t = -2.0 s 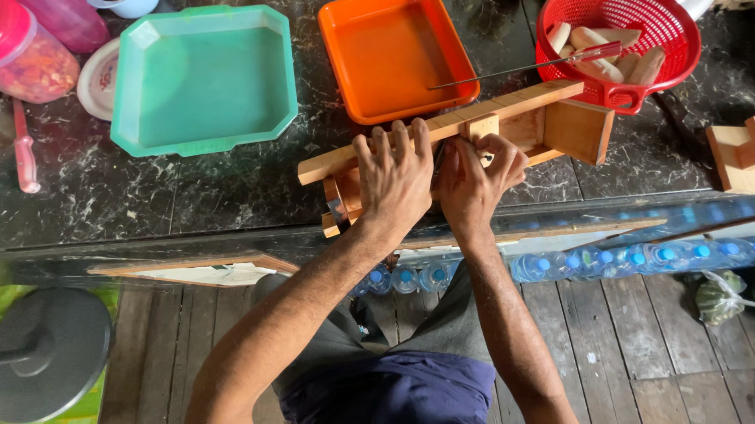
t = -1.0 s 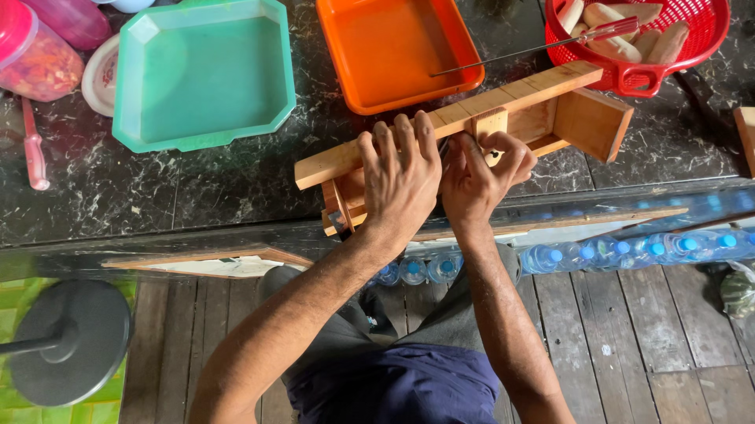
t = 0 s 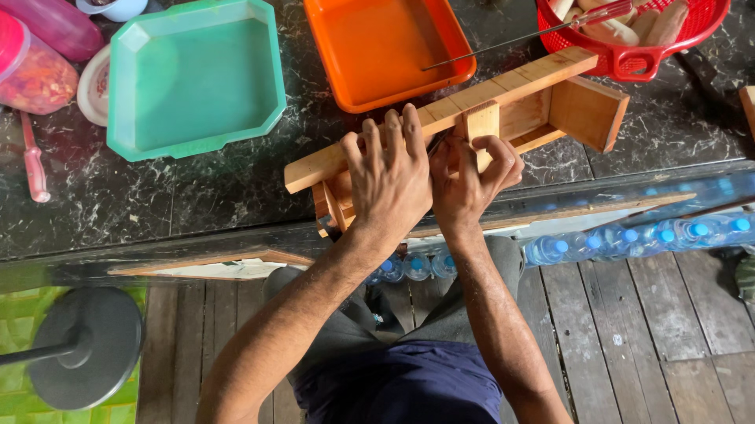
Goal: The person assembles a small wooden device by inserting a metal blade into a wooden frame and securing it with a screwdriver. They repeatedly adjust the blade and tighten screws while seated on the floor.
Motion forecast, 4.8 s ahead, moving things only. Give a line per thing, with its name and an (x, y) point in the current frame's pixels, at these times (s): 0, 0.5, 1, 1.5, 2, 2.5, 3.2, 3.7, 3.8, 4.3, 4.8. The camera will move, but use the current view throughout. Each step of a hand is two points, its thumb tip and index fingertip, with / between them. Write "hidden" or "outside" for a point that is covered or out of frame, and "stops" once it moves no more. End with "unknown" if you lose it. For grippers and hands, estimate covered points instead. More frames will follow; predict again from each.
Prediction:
long wooden slicer frame: (455, 141) (456, 141) (455, 142) (453, 142) (455, 142) (455, 142) (442, 137) (439, 145) stops
left hand: (419, 149)/(403, 104) (413, 159)/(404, 107) (409, 161)/(404, 106) (410, 156)/(405, 107) (413, 149)/(405, 107) (411, 150)/(405, 107) (401, 154)/(398, 98) (395, 163)/(392, 131) (397, 164)/(394, 132) (404, 163)/(399, 131) (405, 162)/(397, 119)
right hand: (442, 149)/(454, 141) (447, 143)/(453, 130) (442, 136)/(453, 124) (447, 136)/(453, 131) (448, 137)/(454, 129) (448, 138)/(454, 131) (434, 134)/(439, 122) (437, 140)/(434, 128) (438, 141)/(434, 129) (440, 142)/(438, 131) (441, 142)/(441, 132)

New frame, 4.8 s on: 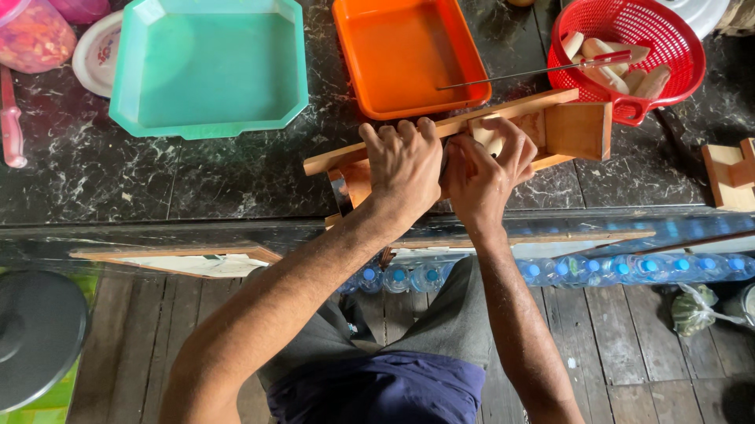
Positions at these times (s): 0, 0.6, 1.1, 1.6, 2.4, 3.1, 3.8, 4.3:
long wooden slicer frame: (455, 153) (456, 153) (456, 151) (444, 169) (448, 168) (439, 181) (435, 174) (437, 168)
long red-handled screwdriver: (534, 72) (534, 72) (534, 72) (534, 72) (534, 72) (561, 69) (603, 114) (568, 141)
small dark metal blade: (445, 159) (446, 159) (442, 158) (433, 172) (441, 168) (434, 179) (428, 173) (433, 168)
left hand: (418, 167)/(416, 125) (419, 165)/(417, 127) (421, 166)/(418, 143) (405, 179)/(397, 162) (422, 165)/(411, 142) (481, 140)/(482, 118) (419, 166)/(413, 155) (415, 165)/(416, 155)
right hand: (455, 151)/(457, 142) (456, 151)/(457, 142) (454, 151)/(451, 140) (444, 161)/(441, 153) (473, 140)/(471, 128) (606, 64)/(570, 62) (671, 103)/(658, 104) (642, 133)/(633, 123)

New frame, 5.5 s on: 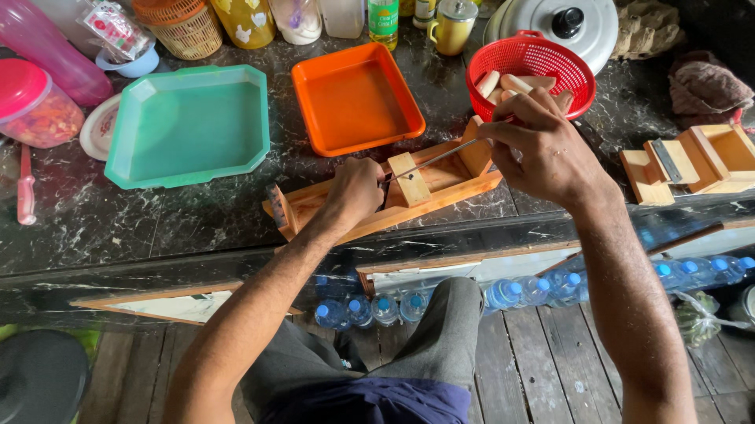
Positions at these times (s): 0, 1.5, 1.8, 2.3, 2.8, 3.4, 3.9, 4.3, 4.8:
long red-handled screwdriver: (460, 147) (455, 151) (454, 153) (456, 153) (455, 153) (452, 151) (444, 144) (448, 148) (440, 149)
right hand: (499, 140)/(484, 135) (493, 150)/(477, 139) (488, 154)/(474, 141) (485, 155)/(479, 139) (478, 149)/(478, 138) (480, 148)/(473, 138) (469, 138)/(460, 126) (471, 130)/(477, 127) (467, 143)/(470, 128)

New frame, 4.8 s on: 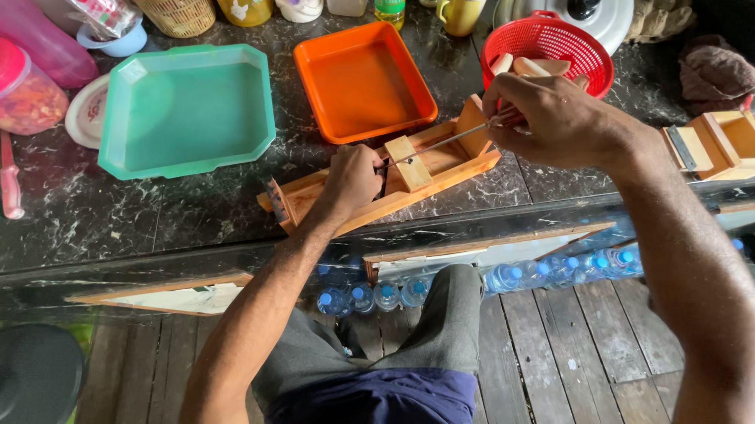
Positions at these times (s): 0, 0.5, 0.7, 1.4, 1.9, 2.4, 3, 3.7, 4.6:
right hand: (490, 129)/(493, 113) (488, 126)/(480, 114) (475, 119)/(474, 113) (478, 122)/(474, 112) (477, 132)/(466, 122) (478, 118)/(472, 106) (470, 126)/(466, 119) (464, 130)/(454, 133) (460, 138)/(463, 132)

